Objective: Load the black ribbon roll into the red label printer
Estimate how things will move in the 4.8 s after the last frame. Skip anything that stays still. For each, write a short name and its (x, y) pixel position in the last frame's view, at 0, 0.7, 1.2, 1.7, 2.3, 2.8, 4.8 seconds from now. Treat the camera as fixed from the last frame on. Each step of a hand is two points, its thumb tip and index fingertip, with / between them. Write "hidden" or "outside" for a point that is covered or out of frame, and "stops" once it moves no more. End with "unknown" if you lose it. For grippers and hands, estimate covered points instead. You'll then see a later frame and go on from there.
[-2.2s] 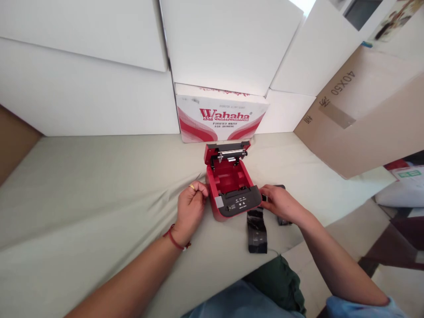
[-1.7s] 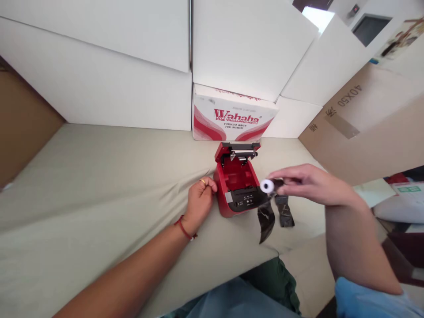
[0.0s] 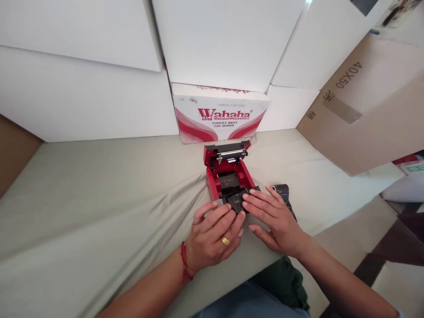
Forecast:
black ribbon roll with thick white end: (231, 186) (229, 186) (241, 200) (256, 213) stops
left hand: (235, 225)/(246, 216) (233, 219)/(244, 214) (232, 217)/(246, 212) (209, 187)/(209, 166) (216, 191)/(215, 171) (224, 201)/(203, 162) unknown
right hand: (250, 225)/(238, 206) (251, 141)/(233, 145) (252, 192)/(237, 184) (260, 200)/(237, 192) (251, 217)/(241, 205) (260, 223)/(251, 208) (282, 178)/(277, 175)

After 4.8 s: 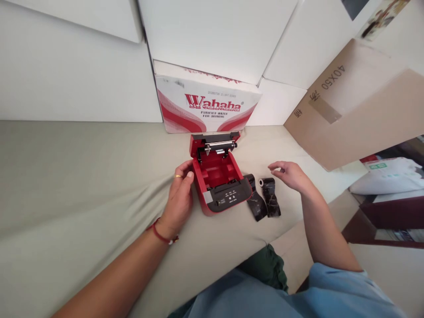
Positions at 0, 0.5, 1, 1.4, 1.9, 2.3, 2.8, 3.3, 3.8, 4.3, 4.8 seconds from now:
black ribbon roll with thin white core: (269, 190) (269, 189) (295, 224) (212, 174) (207, 172) (211, 176) (214, 171) (215, 172) (227, 190) (223, 186) (223, 186)
right hand: (269, 172)/(264, 170) (270, 187)/(262, 182) (292, 214)/(269, 208) (224, 174)/(214, 166) (215, 177)/(207, 164) (237, 219)/(229, 192) (241, 222)/(233, 193) (233, 129)/(221, 128) (243, 181)/(228, 174) (245, 188)/(228, 176) (251, 191)/(231, 178)

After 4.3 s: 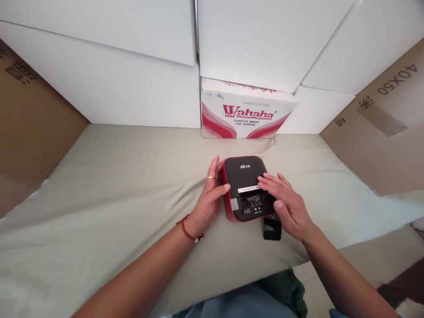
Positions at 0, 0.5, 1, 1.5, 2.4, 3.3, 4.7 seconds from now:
black ribbon roll with thick white end: (272, 227) (272, 227) (272, 227) (272, 227) (272, 227) (272, 227) (245, 180)
black ribbon roll with thin white core: (253, 198) (253, 198) (253, 198) (253, 198) (245, 184) (298, 210) (304, 204)
left hand: (229, 183)/(218, 155) (233, 187)/(225, 159) (236, 201)/(219, 158) (239, 200)/(221, 158) (233, 196)/(222, 158) (218, 191)/(217, 191) (219, 191)/(221, 190)
right hand: (272, 201)/(256, 185) (279, 206)/(258, 188) (279, 243)/(262, 216) (278, 232)/(263, 217) (253, 183)/(248, 177) (285, 187)/(280, 186) (251, 178)/(245, 172)

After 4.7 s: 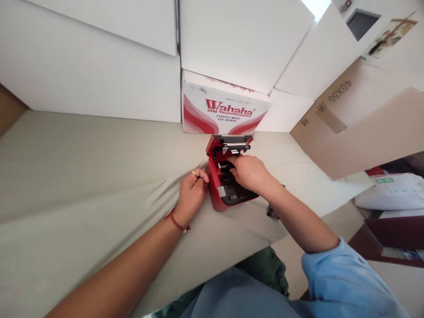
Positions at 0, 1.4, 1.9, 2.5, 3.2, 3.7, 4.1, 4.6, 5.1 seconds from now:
black ribbon roll with thick white end: (229, 172) (230, 177) (230, 175) (238, 191) (238, 189) (238, 189) (238, 189) (238, 189) (229, 174)
left hand: (204, 182)/(205, 182) (215, 188)/(223, 183) (233, 204)/(244, 201) (231, 205)/(243, 200) (216, 174)/(205, 149) (221, 186)/(207, 153) (223, 188)/(202, 150) (223, 187)/(202, 150) (220, 183)/(204, 150)
right hand: (234, 169)/(229, 165) (249, 210)/(239, 191) (272, 152)/(260, 141) (258, 173)/(241, 170) (255, 178)/(241, 175) (257, 207)/(243, 190) (258, 213)/(245, 200) (261, 198)/(248, 192) (231, 171)/(224, 166)

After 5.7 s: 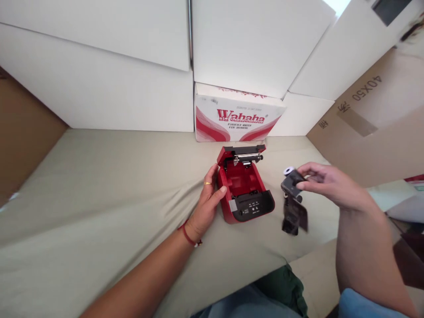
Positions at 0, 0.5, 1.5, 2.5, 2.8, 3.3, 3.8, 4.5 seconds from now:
black ribbon roll with thick white end: (293, 187) (275, 222) stops
black ribbon roll with thin white core: (290, 222) (290, 222) (276, 196) (240, 186) (240, 186) (240, 187) (246, 197) (241, 185)
left hand: (223, 187)/(217, 165) (223, 185)/(219, 165) (223, 185)/(220, 167) (222, 184)/(220, 169) (221, 196)/(223, 181) (246, 217)/(260, 213) (241, 219)/(264, 216) (225, 187)/(213, 160)
right hand: (292, 186)/(292, 180) (293, 190)/(291, 189) (278, 198)/(264, 190) (253, 196)/(244, 193) (267, 222)/(257, 211) (282, 194)/(263, 183) (278, 160)/(253, 163) (281, 196)/(258, 186)

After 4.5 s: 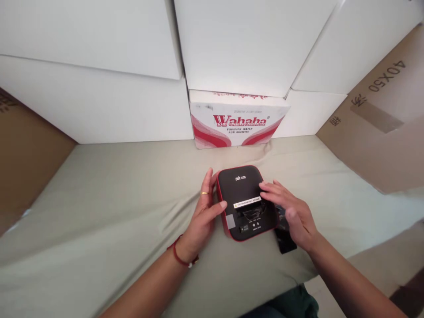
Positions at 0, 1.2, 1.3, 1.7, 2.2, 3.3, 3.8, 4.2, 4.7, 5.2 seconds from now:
red label printer with black lid: (246, 202) (243, 195) (245, 194) (243, 190) stops
black ribbon roll with thick white end: (284, 235) (284, 235) (284, 235) (284, 235) (284, 235) (283, 228) (306, 218) (245, 192) (238, 190) (238, 196)
black ribbon roll with thin white core: (252, 213) (252, 213) (252, 213) (246, 190) (288, 193) (298, 207) stops
left hand: (224, 196)/(212, 167) (235, 216)/(215, 169) (233, 215)/(213, 169) (230, 208)/(218, 171) (215, 193)/(211, 176) (215, 206)/(217, 207) (216, 206)/(218, 207) (216, 206)/(218, 207) (216, 204)/(218, 207) (212, 198)/(218, 200)
right hand: (285, 209)/(259, 196) (274, 243)/(260, 229) (276, 231)/(260, 222) (246, 185)/(238, 181) (294, 198)/(286, 185) (277, 207)/(268, 204) (317, 219)/(304, 206) (250, 189)/(245, 182) (241, 185)/(236, 179) (269, 236)/(255, 221)

